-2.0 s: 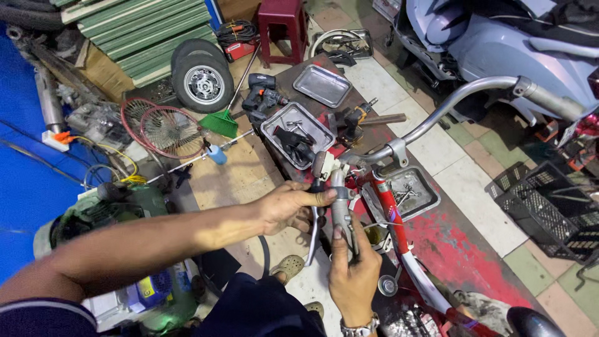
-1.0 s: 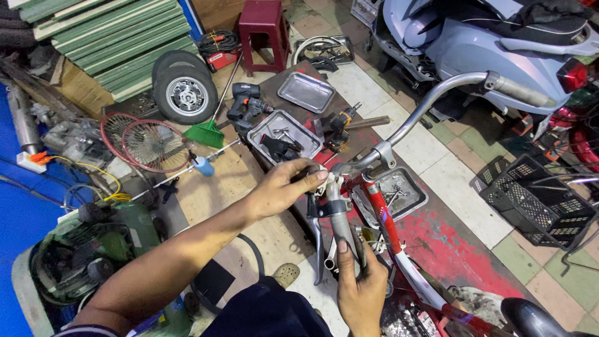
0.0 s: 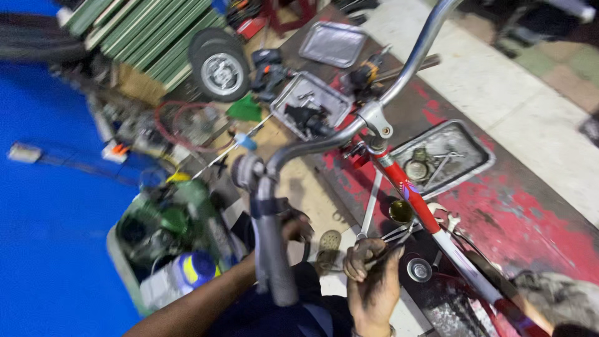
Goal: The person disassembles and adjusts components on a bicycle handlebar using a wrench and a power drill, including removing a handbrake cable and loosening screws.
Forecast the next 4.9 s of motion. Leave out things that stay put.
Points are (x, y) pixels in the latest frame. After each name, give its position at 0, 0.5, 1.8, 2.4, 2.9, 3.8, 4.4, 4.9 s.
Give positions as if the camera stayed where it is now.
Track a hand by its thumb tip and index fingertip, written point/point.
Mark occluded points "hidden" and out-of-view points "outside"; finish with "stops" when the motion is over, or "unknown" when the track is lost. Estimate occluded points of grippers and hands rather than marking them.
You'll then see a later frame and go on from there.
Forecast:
thin brake cable: (386, 251) (388, 260) (360, 207) (351, 188) (348, 182) (342, 172) stops
grey and red cordless drill with long bit: (316, 124) (316, 124) (316, 124) (316, 124) (316, 124) (332, 137) (309, 190) (345, 252)
left hand: (302, 220)/(307, 217) (353, 278)/(356, 274) (331, 211)/(335, 209) (348, 213)/(347, 212) (307, 229)/(307, 228) (321, 143)/(330, 136) (298, 236)/(308, 219) (241, 177)/(247, 170)
right hand: (403, 249)/(362, 252) (407, 237)/(373, 253) (382, 274)/(373, 273) (363, 281)/(355, 279) (341, 257)/(339, 257) (312, 251)/(312, 252) (300, 207)/(309, 201) (340, 257)/(346, 232)

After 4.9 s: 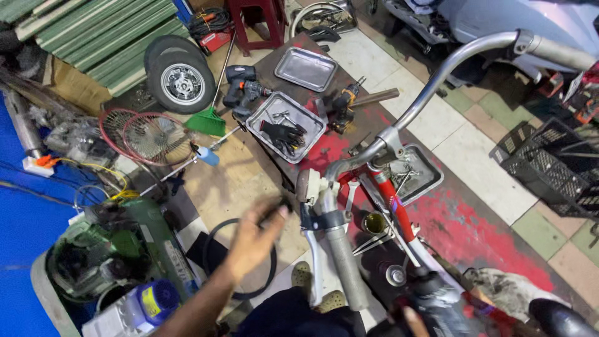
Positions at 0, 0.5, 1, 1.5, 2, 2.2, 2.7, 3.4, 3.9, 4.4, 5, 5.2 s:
round bicycle bell: (309, 185) (300, 175) (304, 172) (305, 172) (308, 177) (306, 179) (311, 184) (335, 185) (324, 174) (322, 172) stops
grey and red cordless drill with long bit: (436, 300) (444, 238) (438, 225) (442, 214) (452, 215) (451, 216) (451, 217) (453, 232) (444, 240) (451, 228) (448, 223) (452, 215)
left hand: (287, 211)/(289, 202) (322, 164)/(315, 164) (325, 165)/(319, 168) (324, 164)/(318, 167) (332, 169)/(322, 168) (331, 170)/(321, 169) (331, 169)/(325, 177) (351, 200)/(346, 172) (350, 170)/(330, 163) (348, 166)/(328, 163) (347, 169)/(328, 158) (345, 171)/(327, 161)
right hand: (398, 295)/(395, 267) (413, 266)/(401, 236) (408, 249)/(394, 220) (424, 242)/(413, 211) (425, 248)/(408, 225) (429, 244)/(413, 218) (435, 247)/(418, 221) (430, 259)/(418, 238) (423, 265)/(415, 242) (433, 254)/(410, 227) (438, 243)/(417, 231) (441, 239)/(423, 217)

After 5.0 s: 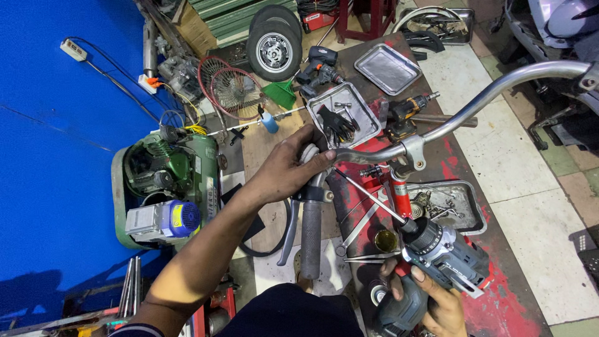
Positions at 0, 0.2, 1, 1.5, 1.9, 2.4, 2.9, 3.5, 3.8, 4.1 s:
round bicycle bell: (311, 154) (310, 155) (305, 155) (284, 157) (247, 174) (311, 175) (345, 152) (358, 157) (352, 199) (339, 209)
grey and red cordless drill with long bit: (440, 260) (447, 254) (471, 275) (476, 249) (469, 258) (465, 263) (461, 269) stops
left hand: (334, 156)/(327, 144) (332, 157)/(326, 147) (326, 147)/(323, 147) (334, 141)/(332, 142) (316, 132)/(312, 134) (310, 142)/(309, 136) (315, 138)/(320, 129) (339, 143)/(349, 149) (347, 187)/(351, 193) (325, 204)/(332, 200)
right hand: (415, 271)/(402, 254) (420, 269)/(414, 243) (440, 272)/(446, 262) (462, 253)/(491, 257) (468, 256)/(479, 261) (448, 205)/(446, 206) (329, 157)/(329, 146) (350, 163)/(356, 149) (344, 207)/(370, 187) (340, 213)/(346, 210)

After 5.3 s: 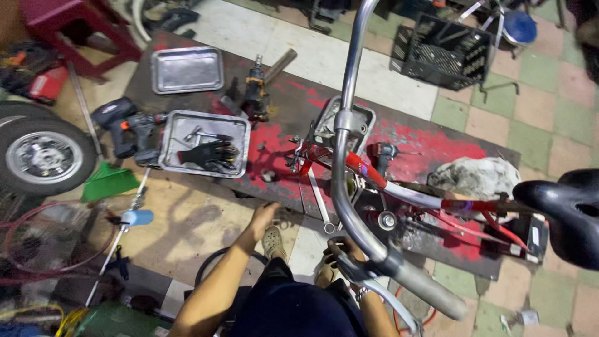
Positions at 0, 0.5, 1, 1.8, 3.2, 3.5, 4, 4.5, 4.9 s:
left hand: (278, 203)/(282, 203) (319, 245)/(320, 245) (365, 245)/(366, 244) (435, 294)/(432, 297) outside outside outside outside (428, 272)/(449, 252)
right hand: (331, 246)/(330, 244) (356, 259)/(350, 252) (389, 274)/(383, 272) (430, 326)/(424, 323) outside outside outside outside (410, 277)/(408, 269)

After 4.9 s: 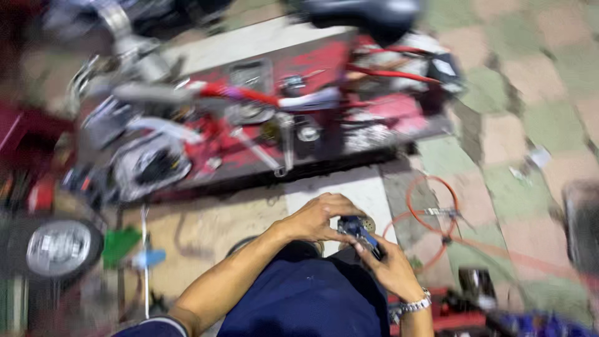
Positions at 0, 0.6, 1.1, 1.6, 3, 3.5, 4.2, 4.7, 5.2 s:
hex key set in blue holder: (358, 234) (256, 114) (282, 84) outside outside outside outside outside outside
long silver hex key: hidden hidden hidden hidden hidden hidden (280, 81) (290, 77) (289, 95)
left hand: (353, 243)/(364, 214) (318, 188)/(313, 187) (326, 178)/(321, 179) (316, 128)/(313, 132) (235, 47)/(226, 47) (319, 81)/(313, 73) (231, 82)/(258, 92) (243, 74)/(268, 80) (255, 82)/(280, 87)
right hand: (357, 251)/(358, 243) (324, 209)/(326, 202) (338, 194)/(337, 192) (332, 124)/(333, 126) (320, 73)/(319, 83) (330, 92)/(330, 100) (337, 100)/(331, 99) (339, 101)/(335, 96) (336, 99)/(331, 92)

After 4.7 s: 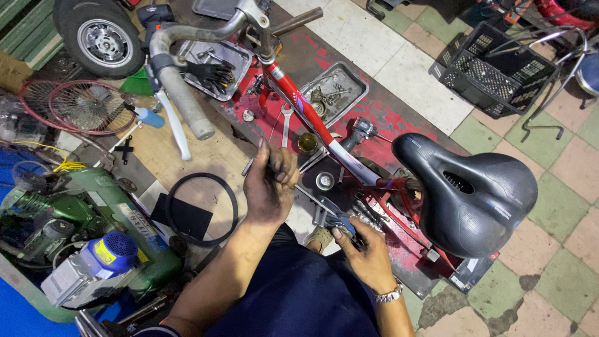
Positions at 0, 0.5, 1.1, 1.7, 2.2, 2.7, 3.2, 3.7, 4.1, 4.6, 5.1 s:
hex key set in blue holder: (339, 225) (337, 220) (338, 202) (336, 203) (338, 202) (338, 200) (335, 211) (346, 243) (372, 241) (363, 213) hidden
small silver hex key: hidden hidden hidden hidden hidden hidden hidden (296, 176) (302, 208) (299, 219) (222, 196)
left hand: (259, 142)/(274, 168) (289, 140)/(307, 162) (334, 213)/(333, 175) (326, 210)/(322, 189) (327, 205)/(327, 186) (324, 202)/(323, 189) (333, 212)/(331, 199) (306, 177)/(304, 176) (316, 206)/(307, 207) (309, 218)/(299, 219) (219, 177)/(233, 184)
right hand: (334, 233)/(342, 220) (335, 226)/(344, 213) (337, 215)/(342, 205) (334, 215)/(347, 202) (334, 213)/(346, 202) (335, 212)/(349, 201) (331, 218)/(343, 208) (348, 253)/(355, 248) (366, 228)/(366, 229) (349, 214)/(349, 211) (281, 177)/(287, 178)

